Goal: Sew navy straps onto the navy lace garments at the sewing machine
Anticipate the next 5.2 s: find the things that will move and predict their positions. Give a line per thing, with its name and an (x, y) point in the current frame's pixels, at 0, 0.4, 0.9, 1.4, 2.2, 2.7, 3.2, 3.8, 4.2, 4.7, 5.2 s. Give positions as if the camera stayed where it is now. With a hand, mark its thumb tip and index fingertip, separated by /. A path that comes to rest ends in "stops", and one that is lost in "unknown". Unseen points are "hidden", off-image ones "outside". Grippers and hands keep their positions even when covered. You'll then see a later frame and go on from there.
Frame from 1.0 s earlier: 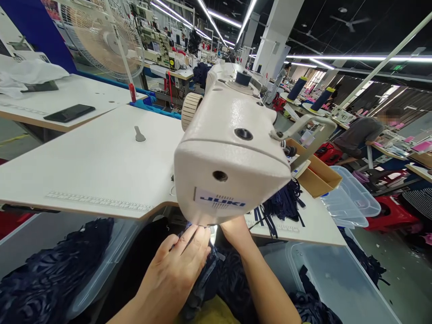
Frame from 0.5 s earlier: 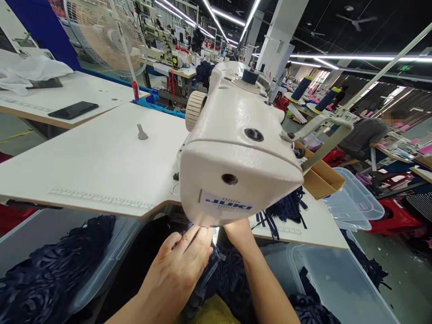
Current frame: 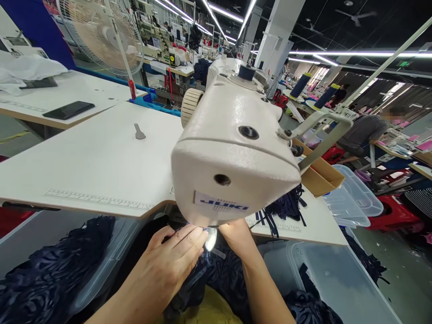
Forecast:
navy lace garment: (215, 270) (216, 268) (217, 273) (219, 270) (213, 273) (216, 275) (218, 273) (216, 272) (216, 272) (215, 278) (206, 268)
left hand: (197, 247)/(210, 235) (196, 250)/(211, 235) (201, 249)/(213, 237) (203, 250)/(213, 236) (204, 247)/(213, 231) (208, 250)/(214, 234) (208, 245)/(215, 229) (203, 246)/(211, 229) (202, 251)/(212, 233) (206, 252)/(213, 240) (193, 257)/(203, 252)
right hand: (217, 215)/(213, 212) (218, 216)/(213, 213) (216, 209)/(211, 208) (216, 208)/(207, 204) (213, 208)/(204, 198) (213, 209)/(207, 196) (214, 205)/(208, 194) (216, 211)/(210, 202) (215, 212)/(211, 200) (223, 215)/(218, 219) (209, 291)/(205, 292)

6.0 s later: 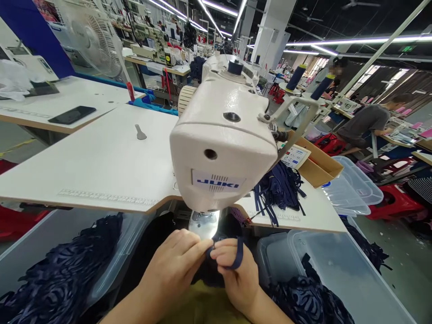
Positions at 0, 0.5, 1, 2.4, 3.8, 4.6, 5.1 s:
navy lace garment: (208, 265) (214, 266) (202, 249) (223, 258) (217, 260) (219, 259) (216, 257)
right hand: (221, 268)/(215, 260) (209, 262)/(207, 255) (205, 225)/(206, 226) (222, 211)/(221, 213) (219, 214)/(220, 208) (220, 212)/(219, 223) (220, 211)/(217, 221)

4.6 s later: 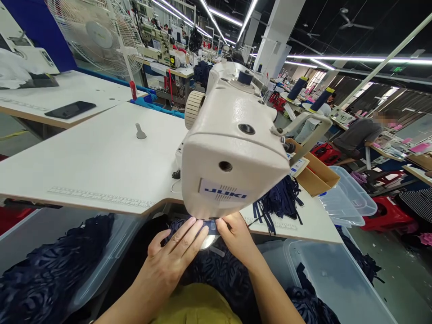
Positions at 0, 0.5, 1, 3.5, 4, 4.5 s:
navy lace garment: (216, 268) (213, 266) (213, 266) (235, 267) hidden hidden
navy strap: hidden hidden hidden (252, 222) (195, 248) (195, 246)
right hand: (219, 219)/(217, 229) (219, 218)/(216, 228) (219, 219)/(217, 230) (252, 224)/(249, 221) (203, 254)/(198, 248) (201, 249)/(197, 249)

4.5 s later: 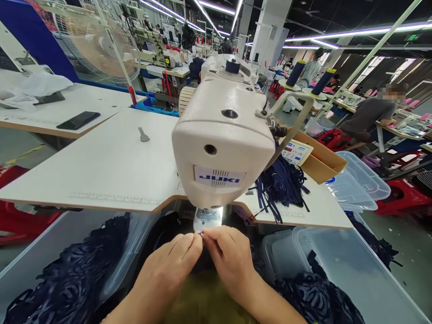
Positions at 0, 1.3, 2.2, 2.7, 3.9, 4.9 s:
navy lace garment: hidden (203, 267) (211, 265) (216, 263) (219, 258) (226, 254)
navy strap: (202, 235) (206, 251) (222, 238) (233, 239) (234, 231) (218, 214)
left hand: (187, 254)/(200, 242) (203, 258)/(205, 266) (214, 261)/(211, 270) (212, 263)/(216, 257) (210, 242)/(214, 240) (210, 235)/(219, 222)
right hand: (207, 237)/(204, 238) (210, 264)/(208, 264) (217, 251)/(212, 250) (223, 248)/(220, 250) (219, 236)/(218, 237) unknown

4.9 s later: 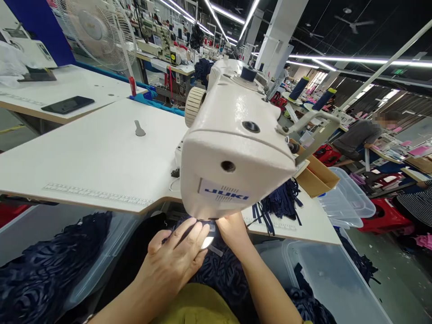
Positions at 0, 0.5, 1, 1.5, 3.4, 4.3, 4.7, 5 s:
navy lace garment: (217, 268) (217, 267) (218, 266) (215, 269) hidden (111, 256) stops
navy lace garment: hidden hidden hidden hidden (212, 271) (207, 265) (201, 271) (210, 252)

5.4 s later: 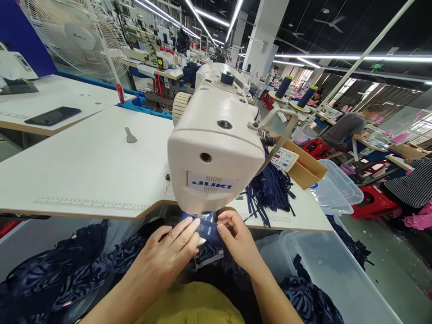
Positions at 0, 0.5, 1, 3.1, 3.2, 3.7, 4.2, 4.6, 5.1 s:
navy lace garment: (211, 248) (214, 251) (212, 251) (216, 264) (195, 260) (211, 269) (209, 263) (208, 261) (208, 250)
left hand: (194, 247)/(202, 237) (196, 248)/(202, 227) (194, 246)/(199, 224) (145, 247)/(154, 246) (117, 235)/(123, 232) (190, 253)/(210, 236) (180, 242)/(202, 226) (180, 242)/(202, 226) unknown
right hand: (220, 226)/(218, 219) (213, 217)/(207, 222) (214, 215)/(213, 226) (242, 243)/(240, 249) (218, 229)/(218, 236) (211, 222)/(211, 222) (216, 213)/(212, 213) (215, 213)/(212, 213) (220, 209)/(220, 210)

